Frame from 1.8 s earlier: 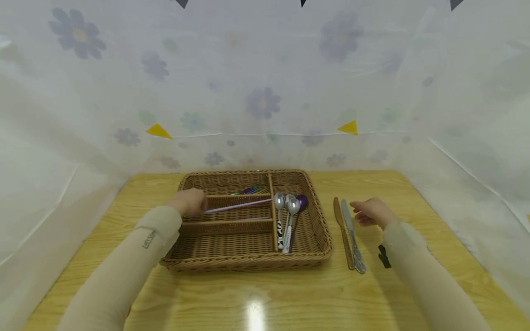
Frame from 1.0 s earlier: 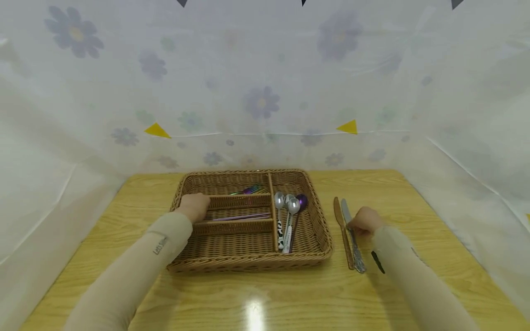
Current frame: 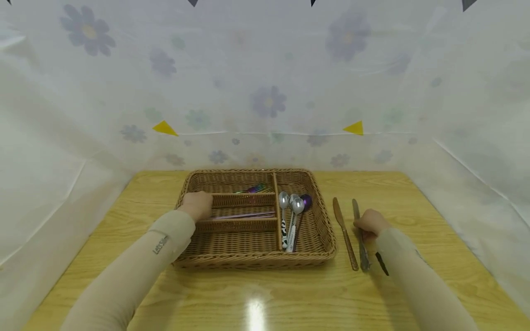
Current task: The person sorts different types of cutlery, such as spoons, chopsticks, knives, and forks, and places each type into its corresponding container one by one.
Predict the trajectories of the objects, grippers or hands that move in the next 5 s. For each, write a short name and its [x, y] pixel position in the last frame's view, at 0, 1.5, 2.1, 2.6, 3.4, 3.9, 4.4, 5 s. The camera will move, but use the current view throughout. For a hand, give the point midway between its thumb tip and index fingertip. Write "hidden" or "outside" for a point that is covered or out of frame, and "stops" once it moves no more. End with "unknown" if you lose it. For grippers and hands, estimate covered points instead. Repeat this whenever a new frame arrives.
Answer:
silver table knife: [360, 235] [318, 205] [300, 204] [293, 200] [227, 227] [223, 239] [225, 242] [228, 246]
left hand: [210, 209] [277, 217] [301, 225] [289, 222] [198, 230] [195, 235] unknown
right hand: [361, 230] [317, 197] [301, 197] [304, 187] [339, 196] [340, 200] [344, 224] [340, 224]

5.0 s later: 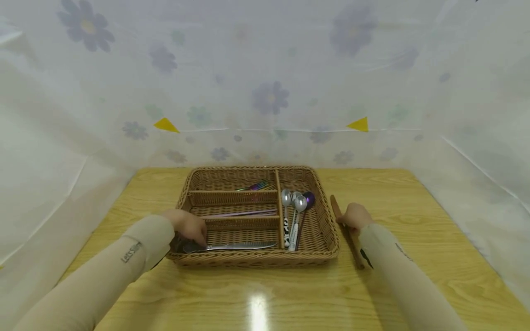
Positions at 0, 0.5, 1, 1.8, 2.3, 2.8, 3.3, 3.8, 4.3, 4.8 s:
silver table knife: [229, 247] [229, 248] [242, 252] stops
copper table knife: [347, 232] [346, 230] [354, 221] [353, 222] [347, 215] [323, 214] [312, 213] [287, 194] [238, 212] [233, 233]
left hand: [203, 247] [203, 245] [205, 242] [241, 215] [266, 216] [295, 223] [303, 223] [277, 213] [214, 217] [210, 233]
right hand: [344, 223] [345, 221] [349, 208] [350, 208] [334, 195] [308, 193] [300, 193] [313, 187] [335, 197] [339, 199]

